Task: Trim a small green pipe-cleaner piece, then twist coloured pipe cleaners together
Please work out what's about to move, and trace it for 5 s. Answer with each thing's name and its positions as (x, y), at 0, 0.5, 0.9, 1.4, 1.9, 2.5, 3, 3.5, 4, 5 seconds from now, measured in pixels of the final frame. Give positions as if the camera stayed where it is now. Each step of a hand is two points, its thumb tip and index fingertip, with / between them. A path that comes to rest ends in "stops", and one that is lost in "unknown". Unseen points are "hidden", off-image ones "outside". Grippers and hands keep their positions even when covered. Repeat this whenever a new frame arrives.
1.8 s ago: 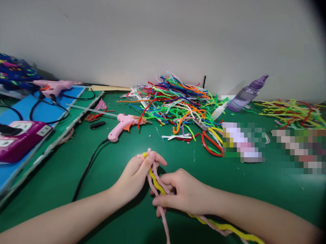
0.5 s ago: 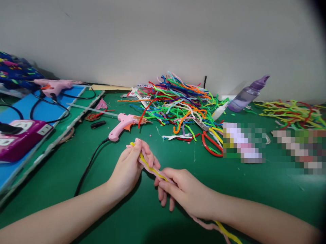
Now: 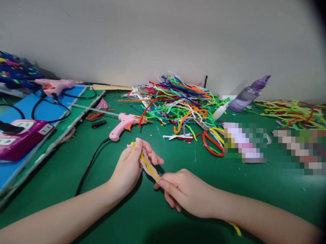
bunch of pink and yellow pipe cleaners: (158, 180) (160, 185) (162, 183) (160, 177) (159, 178) (159, 177) (159, 180) (160, 195) (159, 202) (158, 210)
right hand: (162, 183)/(160, 199) (159, 190)/(157, 204) (156, 186)/(163, 200) (159, 179)/(154, 189) (159, 183)/(158, 198) (159, 181)/(158, 195) (160, 184)/(158, 196) (158, 205)/(173, 225) (158, 215)/(167, 234) (165, 242)/outside

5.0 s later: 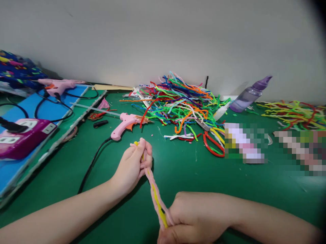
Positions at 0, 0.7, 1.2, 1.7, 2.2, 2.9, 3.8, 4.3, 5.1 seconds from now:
right hand: (166, 241)/outside outside outside outside outside/(204, 239) outside outside/(202, 241) outside outside

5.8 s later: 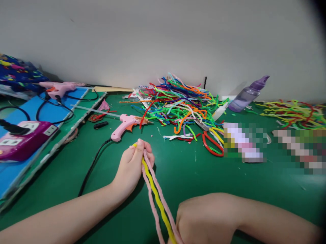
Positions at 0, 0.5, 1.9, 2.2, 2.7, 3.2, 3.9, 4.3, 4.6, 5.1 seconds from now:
bunch of pink and yellow pipe cleaners: (161, 206) (159, 207) (161, 190) (161, 189) (160, 199) (161, 196) (160, 196) (160, 195) (158, 194) (156, 195)
dark purple pipe cleaner: hidden hidden hidden hidden (182, 84) (182, 84) (189, 100) (168, 179) (164, 189) (161, 194)
left hand: (145, 140)/(151, 151) (148, 140)/(152, 152) (152, 142)/(156, 158) (152, 142)/(156, 159) (156, 143)/(158, 159) (155, 143)/(156, 160) (155, 142)/(156, 158) (154, 142)/(163, 152) (155, 141)/(162, 153) (157, 145)/(166, 155)

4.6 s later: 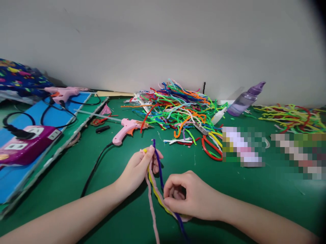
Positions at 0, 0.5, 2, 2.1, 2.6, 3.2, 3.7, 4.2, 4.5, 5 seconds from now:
bunch of pink and yellow pipe cleaners: (158, 199) (156, 199) (154, 210) (154, 210) (152, 211) (151, 214) (154, 209) stops
dark purple pipe cleaner: (164, 194) (161, 199) (158, 203) (158, 203) (157, 203) (156, 205) (158, 201) (158, 198) (157, 196) (156, 199)
light blue pipe cleaner: hidden hidden hidden hidden hidden (178, 115) (171, 180) (162, 193) (160, 195) (161, 200)
left hand: (156, 147)/(162, 158) (158, 150)/(166, 160) (162, 152)/(159, 171) (163, 153)/(159, 171) (161, 152)/(159, 169) (159, 150)/(157, 168) (158, 149)/(160, 165) (157, 148)/(163, 156) (158, 150)/(163, 158) (161, 153)/(164, 162)
right hand: (169, 204)/(168, 204) (169, 212)/(167, 209) (197, 116)/(191, 115) (196, 109)/(191, 108) (188, 106)/(185, 106) (176, 114)/(177, 113) (166, 175)/(168, 174) (162, 197)/(165, 195) (163, 203)/(166, 202) (162, 209)/(169, 200)

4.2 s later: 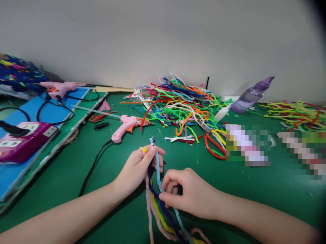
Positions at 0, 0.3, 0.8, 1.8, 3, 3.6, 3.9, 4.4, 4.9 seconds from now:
dark purple pipe cleaner: (159, 200) (158, 197) (157, 200) (155, 200) (155, 199) (155, 198) (155, 199) (154, 192) (154, 193)
light blue pipe cleaner: (164, 195) (161, 197) (163, 202) stops
lime green pipe cleaner: hidden hidden hidden hidden (217, 52) (187, 131) (204, 99) (194, 124) (202, 115)
left hand: (158, 146)/(165, 155) (159, 148)/(164, 157) (162, 151)/(165, 161) (162, 152)/(165, 163) stops
right hand: (164, 198)/(167, 196) (164, 205)/(168, 204) (163, 212)/(171, 201) (179, 101)/(174, 101) (196, 77)/(222, 42) (183, 115)/(175, 119) (195, 112)/(189, 106) (189, 113)/(186, 112) (193, 108)/(193, 108)

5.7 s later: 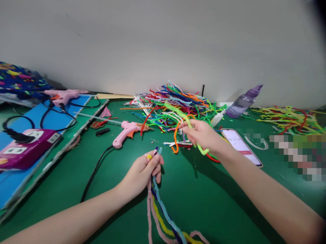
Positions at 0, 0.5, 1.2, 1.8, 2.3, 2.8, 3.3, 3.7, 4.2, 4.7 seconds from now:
bunch of pink and yellow pipe cleaners: (155, 213) (157, 209) (158, 212) (156, 210) (154, 210) (151, 218) (152, 218) (152, 218) (149, 217) (149, 217)
dark purple pipe cleaner: (155, 197) (160, 198) (162, 200) (160, 200) (157, 199) (155, 210) stops
light blue pipe cleaner: (161, 204) (165, 203) (167, 203) (165, 196) (167, 208) (165, 215) (165, 221) (165, 220) (162, 215) (163, 211)
lime green pipe cleaner: (188, 122) (181, 199) (174, 200) (168, 210) (161, 210) (160, 214) (165, 215) (162, 215) (163, 212) (168, 213)
left hand: (161, 155)/(163, 166) (160, 152)/(161, 166) (160, 153)/(163, 164) (160, 153)/(165, 158) (163, 158)/(163, 167) (171, 175)/(170, 187) (173, 176)/(171, 188) (174, 177)/(171, 191) (173, 175)/(171, 187) (173, 178)/(171, 191)
right hand: (183, 128)/(180, 129) (171, 188)/(177, 203) (176, 199)/(186, 210) (173, 221)/(181, 222) (176, 176)/(174, 177) (175, 177)/(173, 176) (176, 178)/(174, 178) (180, 179)/(178, 181) (183, 176)/(177, 172) (173, 179)/(175, 182)

